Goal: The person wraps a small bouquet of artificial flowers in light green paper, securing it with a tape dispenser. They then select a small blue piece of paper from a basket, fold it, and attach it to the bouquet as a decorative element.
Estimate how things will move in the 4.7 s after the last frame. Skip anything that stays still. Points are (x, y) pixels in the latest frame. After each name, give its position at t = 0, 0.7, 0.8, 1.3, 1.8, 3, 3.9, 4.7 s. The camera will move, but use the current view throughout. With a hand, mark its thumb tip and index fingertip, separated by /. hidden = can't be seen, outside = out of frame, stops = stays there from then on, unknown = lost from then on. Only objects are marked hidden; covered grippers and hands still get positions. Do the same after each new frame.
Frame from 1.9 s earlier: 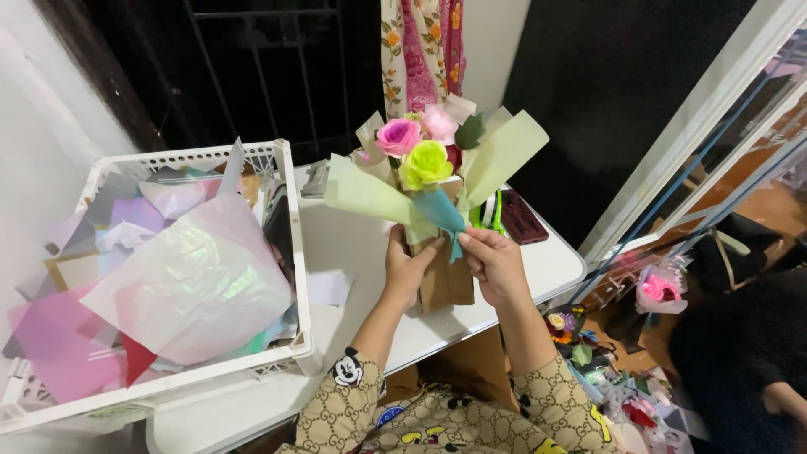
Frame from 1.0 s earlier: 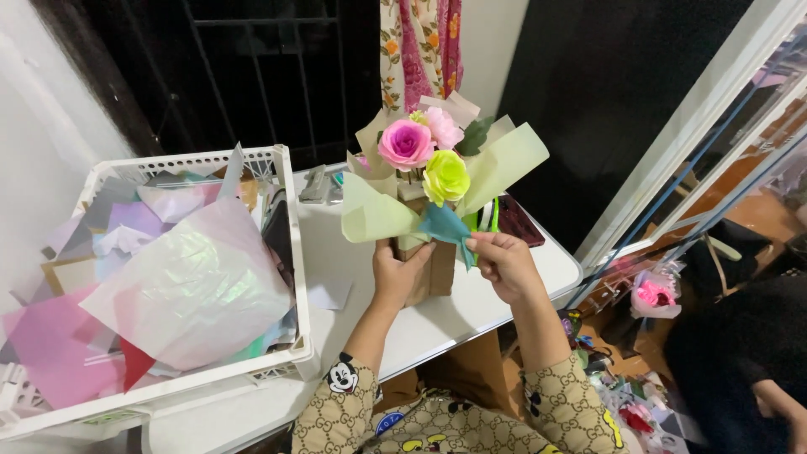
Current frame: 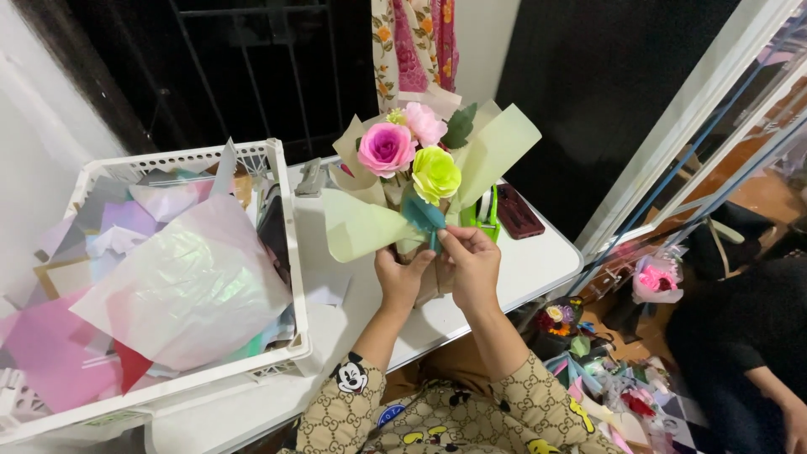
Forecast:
small teal-blue paper: (425, 219) (458, 240) (460, 242) (441, 269) (457, 295) (448, 293) (441, 289) (437, 281)
left hand: (437, 251)/(398, 223) (412, 233)/(383, 212) (412, 236)/(376, 213) (430, 288)/(435, 273) (423, 306)/(423, 292) (428, 301)/(430, 301) (435, 304)/(413, 282) (437, 304)/(432, 299)
right hand: (441, 233)/(446, 230) (460, 264)/(459, 261) (462, 267)/(460, 267) (459, 294)/(464, 285) (467, 298)/(450, 298) (464, 303)/(458, 296) (451, 301)/(458, 297) (451, 295)/(451, 303)

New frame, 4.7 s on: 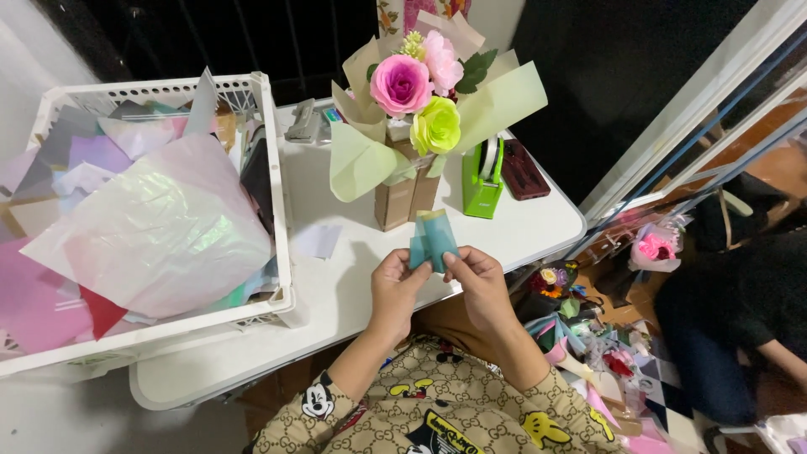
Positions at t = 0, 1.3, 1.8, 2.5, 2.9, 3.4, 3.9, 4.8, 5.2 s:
small teal-blue paper: (432, 241) (434, 231) (440, 225) (435, 229) (433, 235) (440, 229) (441, 231) (430, 234) (440, 233)
left hand: (431, 264)/(426, 259) (437, 253)/(433, 251) (448, 254)/(447, 243) (439, 255)/(440, 257) (427, 249)/(428, 253) (427, 250)/(422, 252) (431, 251)/(430, 254) (430, 253)/(429, 256) (440, 251)/(433, 249)
right hand: (446, 255)/(445, 264) (445, 249)/(455, 249) (452, 242)/(466, 245) (452, 245)/(461, 245) (450, 249)/(463, 246) (441, 253)/(454, 241) (436, 253)/(446, 243) (433, 255)/(436, 252) (448, 255)/(453, 253)

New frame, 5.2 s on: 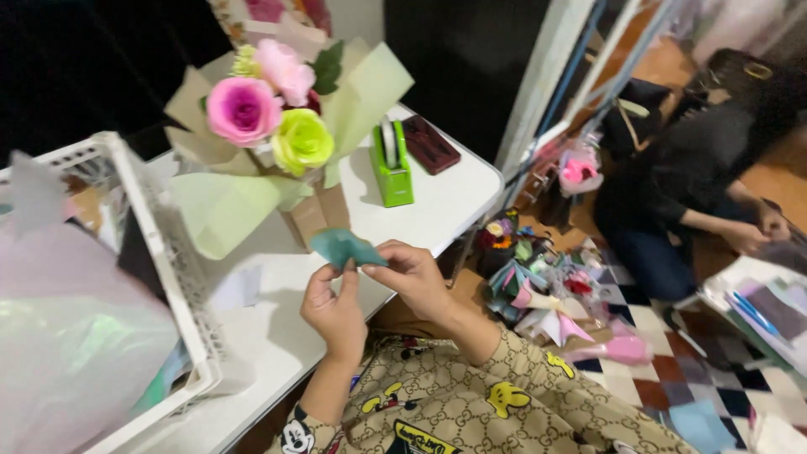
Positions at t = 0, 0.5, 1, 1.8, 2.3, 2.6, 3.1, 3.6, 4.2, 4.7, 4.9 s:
wrapped artificial flower bouquet: (285, 143) (285, 143) (285, 143) (285, 143) (285, 143) (285, 143) (285, 143) (278, 146) (255, 158) (245, 180) (246, 180)
small teal-blue paper: (347, 248) (374, 235) (362, 238) (350, 230) (334, 221) (331, 223) (335, 196) (302, 181) (281, 185) (315, 181) (283, 209)
left hand: (356, 264)/(348, 265) (374, 261)/(372, 260) (371, 256)/(363, 261) (356, 250)/(353, 251) (344, 247)/(341, 246) (348, 240)/(345, 242) (318, 232)/(273, 234) (323, 206)/(268, 178) (266, 202)/(244, 194) (259, 213)/(253, 213) (266, 215)/(261, 212)
right hand: (359, 270)/(364, 266) (391, 256)/(393, 248) (379, 252)/(383, 247) (363, 241)/(362, 245) (353, 234)/(354, 241) (343, 237)/(345, 241) (350, 212)/(352, 214) (312, 191)/(317, 189) (299, 200)/(309, 197) (333, 194)/(341, 194) (312, 216)/(313, 224)

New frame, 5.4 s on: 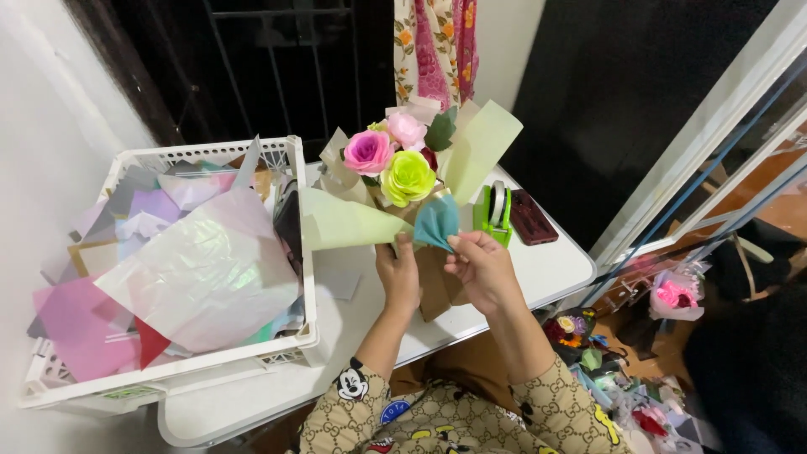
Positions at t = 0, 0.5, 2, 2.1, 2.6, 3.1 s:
wrapped artificial flower bouquet: (407, 193) (411, 198) (422, 202) (421, 202) (425, 202) (432, 200)
left hand: (401, 228)/(387, 220) (412, 235)/(399, 228) (443, 237)/(415, 230) (439, 236)/(415, 230) (449, 233)/(427, 228) (449, 232)/(430, 228)

